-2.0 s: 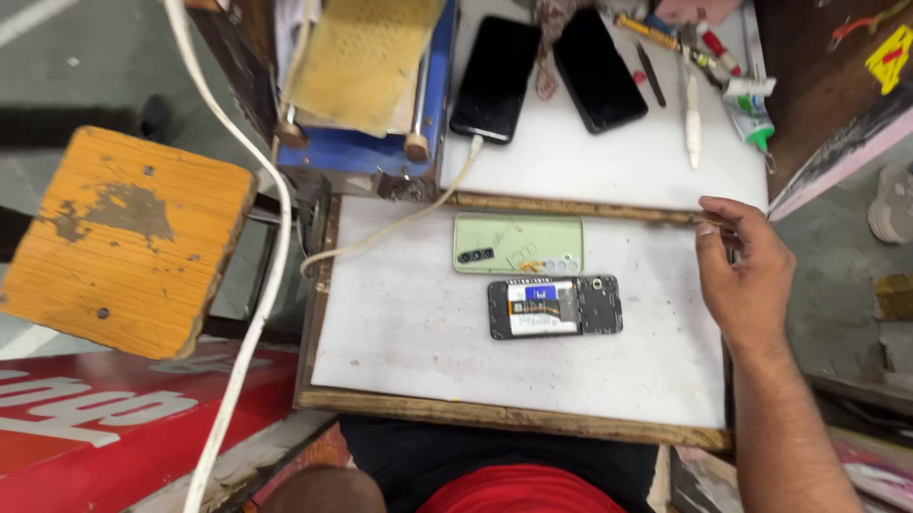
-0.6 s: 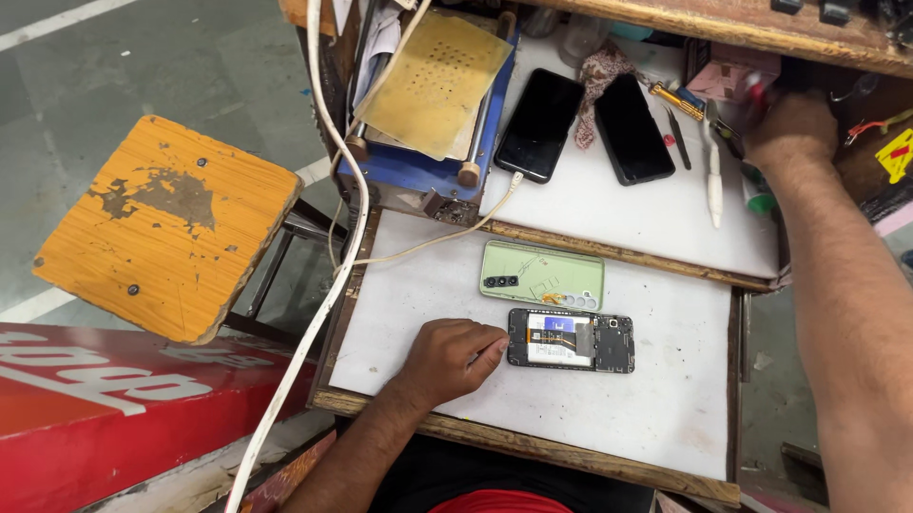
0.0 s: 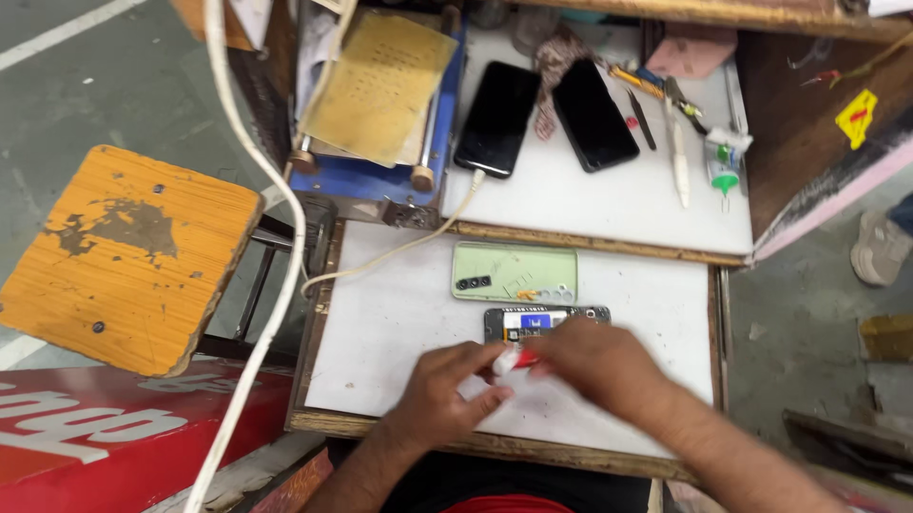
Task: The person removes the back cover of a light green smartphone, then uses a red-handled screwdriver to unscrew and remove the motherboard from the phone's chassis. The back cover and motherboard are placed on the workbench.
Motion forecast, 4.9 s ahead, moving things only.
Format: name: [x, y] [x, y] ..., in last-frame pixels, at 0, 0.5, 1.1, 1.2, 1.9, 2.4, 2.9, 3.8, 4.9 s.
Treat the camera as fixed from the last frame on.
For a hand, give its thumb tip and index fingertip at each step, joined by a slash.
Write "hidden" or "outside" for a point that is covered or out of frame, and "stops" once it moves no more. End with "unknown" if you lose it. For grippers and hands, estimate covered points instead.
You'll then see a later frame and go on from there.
red-handled screwdriver: [525, 358] [433, 327] [474, 298] [473, 296] [487, 294] [498, 293] [479, 292] hidden hidden
opened smartphone chassis with exposed battery: [546, 328] [545, 331] [538, 338] stops
small black plastic speaker cover plate: [494, 326] [488, 334] [480, 335] [480, 336] [486, 341] [488, 335] [481, 341] stops
left hand: [512, 391]/[506, 351] [440, 328]/[413, 292] [485, 301]/[468, 268] [485, 298]/[468, 267] [499, 308]/[513, 282] [507, 298]/[493, 265] [494, 295]/[471, 261] [492, 317]/[493, 297] [480, 313]/[493, 292]
right hand: [552, 368]/[536, 355] [604, 299]/[596, 288] [599, 298]/[598, 289] [596, 302]/[596, 290] [517, 372]/[519, 333] [517, 371]/[522, 332] [514, 382]/[522, 348] [513, 383]/[518, 349] [524, 368]/[524, 356]

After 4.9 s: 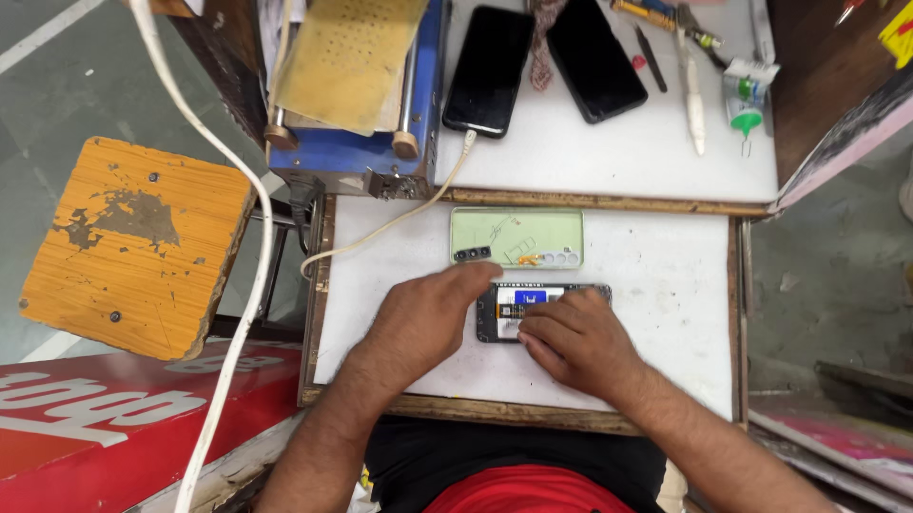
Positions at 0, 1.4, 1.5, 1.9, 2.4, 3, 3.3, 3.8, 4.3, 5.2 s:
red-handled screwdriver: hidden hidden hidden [444, 280] [421, 291] [458, 306] [460, 307] hidden hidden hidden
left hand: [474, 289]/[486, 267] [479, 287]/[483, 259] [480, 282]/[468, 258] [465, 280]/[440, 254] [443, 288]/[415, 266] [478, 306]/[459, 279] [480, 304]/[461, 280] [497, 317]/[508, 299] [499, 315]/[498, 302] [498, 308]/[498, 293]
right hand: [525, 342]/[525, 330] [496, 299]/[491, 274] [493, 301]/[488, 275] [480, 294]/[486, 284] [498, 273]/[506, 258] [534, 227]/[527, 219] [576, 463]/[548, 458] outside [522, 432]/[493, 418] [505, 336]/[508, 321]

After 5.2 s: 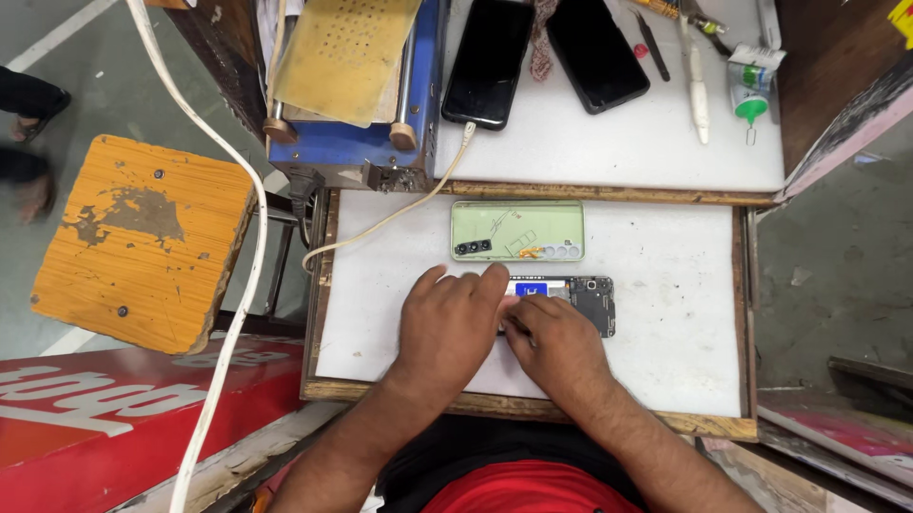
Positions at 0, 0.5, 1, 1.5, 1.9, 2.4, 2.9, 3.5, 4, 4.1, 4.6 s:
red-handled screwdriver: hidden hidden hidden [477, 308] [446, 313] [442, 315] [451, 315] [450, 318] hidden hidden hidden
left hand: [503, 304]/[502, 288] [505, 311]/[499, 288] [502, 310]/[499, 286] [498, 305]/[479, 282] [467, 312]/[443, 291] [462, 315]/[441, 288] [468, 315]/[454, 288] [468, 316]/[451, 293] [479, 313]/[469, 286] [485, 325]/[493, 299] [489, 304]/[496, 278]
right hand: [510, 333]/[513, 318] [509, 331]/[514, 318] [508, 327]/[518, 321] [502, 323]/[511, 316] [506, 319]/[506, 301] [495, 237]/[505, 216] [513, 363]/[499, 354] [517, 355]/[506, 345] [515, 359]/[504, 344] stops

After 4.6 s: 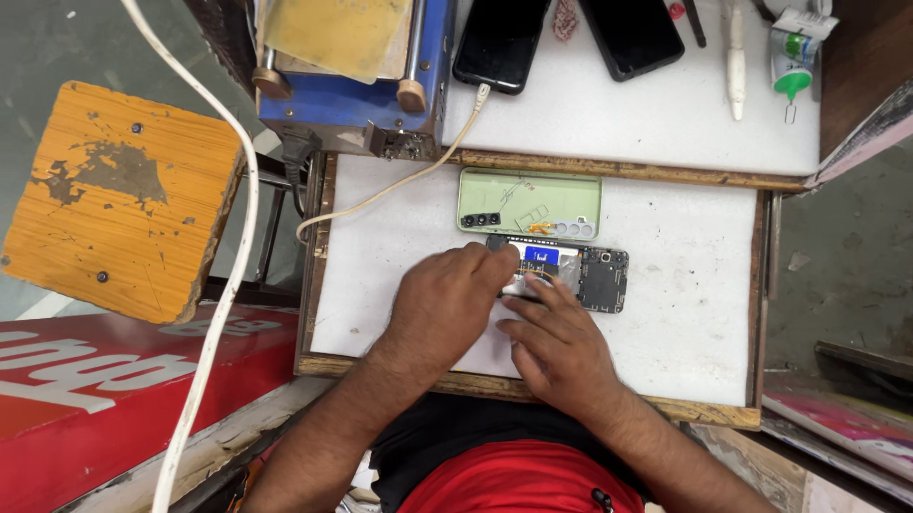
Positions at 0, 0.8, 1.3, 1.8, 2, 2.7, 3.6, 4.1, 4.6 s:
red-handled screwdriver: hidden hidden hidden hidden hidden [440, 267] [444, 286] [451, 291] [454, 289]
left hand: [497, 282]/[506, 255] [492, 273]/[489, 238] [487, 276]/[503, 255] [478, 275]/[495, 243] [483, 268]/[485, 239] [461, 273]/[438, 245] [469, 287]/[448, 259] [475, 290]/[454, 264] [478, 288]/[457, 262]
right hand: [519, 342]/[503, 324] [519, 336]/[507, 320] [516, 334]/[504, 318] [515, 327]/[508, 291] [508, 316]/[505, 271] [492, 284]/[494, 272] [521, 194]/[532, 192] [506, 339]/[495, 310] [509, 342]/[499, 313]

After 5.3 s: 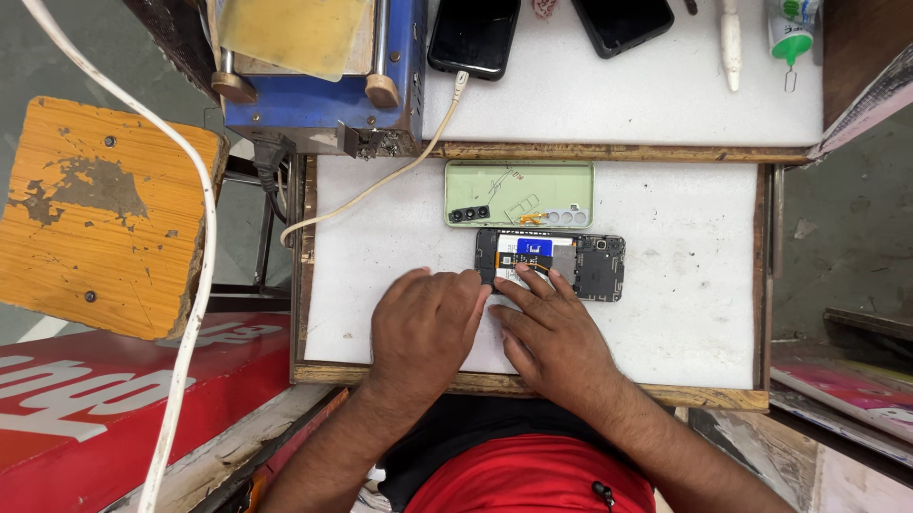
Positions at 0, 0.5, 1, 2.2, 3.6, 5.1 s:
small black plastic speaker cover plate: [485, 259] [485, 259] [485, 259] [485, 259] [485, 254] [491, 223]
left hand: [489, 292]/[477, 273] [488, 301]/[487, 287] [467, 298]/[475, 273] [481, 296]/[471, 266] [416, 266]/[389, 256] [403, 269]/[376, 255]
right hand: [506, 338]/[496, 309] [509, 339]/[496, 309] [509, 335]/[495, 308] [509, 340]/[495, 313] [491, 305]/[490, 296] [494, 231]/[499, 226]

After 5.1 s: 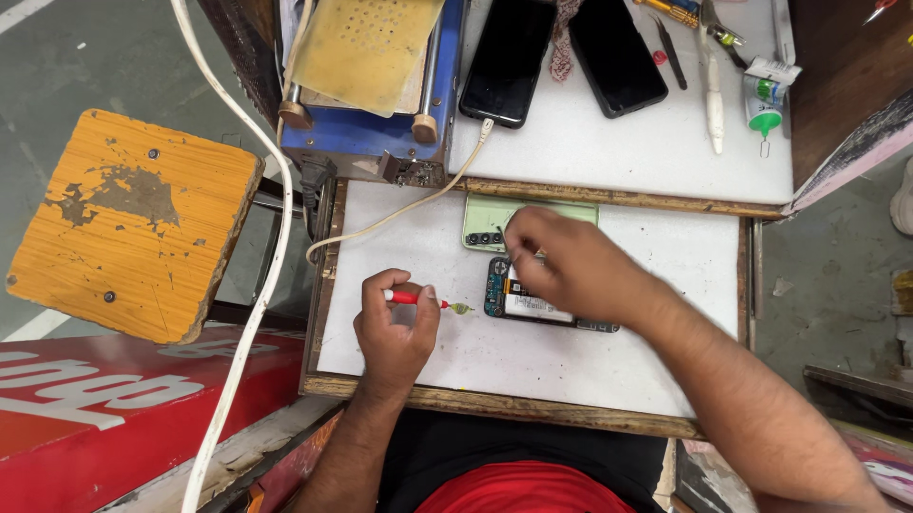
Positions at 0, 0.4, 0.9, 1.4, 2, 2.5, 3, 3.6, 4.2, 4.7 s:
red-handled screwdriver: [421, 299] [494, 235] [460, 250] [464, 251] [482, 331] [484, 321] [544, 276] hidden hidden hidden
opened smartphone chassis with exposed battery: [552, 295] [552, 295] [552, 295] [552, 295] [556, 299] [545, 300] [530, 308] [529, 309] [529, 308] [538, 309]
small black plastic speaker cover plate: [514, 252] [521, 223] [485, 216] [495, 229] stops
left hand: [429, 291]/[406, 277] [512, 250]/[501, 208] [482, 235]/[472, 222] [472, 247]/[472, 203] [490, 332]/[480, 299] [499, 324]/[498, 299] [564, 282]/[555, 251] [576, 286]/[581, 261] [579, 284]/[567, 266] [579, 279]/[578, 256]
right hand: [519, 259]/[522, 255] [546, 210]/[536, 217] [523, 218]/[527, 216] [563, 220]/[554, 209] [603, 345]/[613, 283] [591, 352]/[595, 294] [583, 352]/[589, 290] [589, 340]/[595, 288] [591, 336]/[596, 291] [580, 346]/[592, 284]

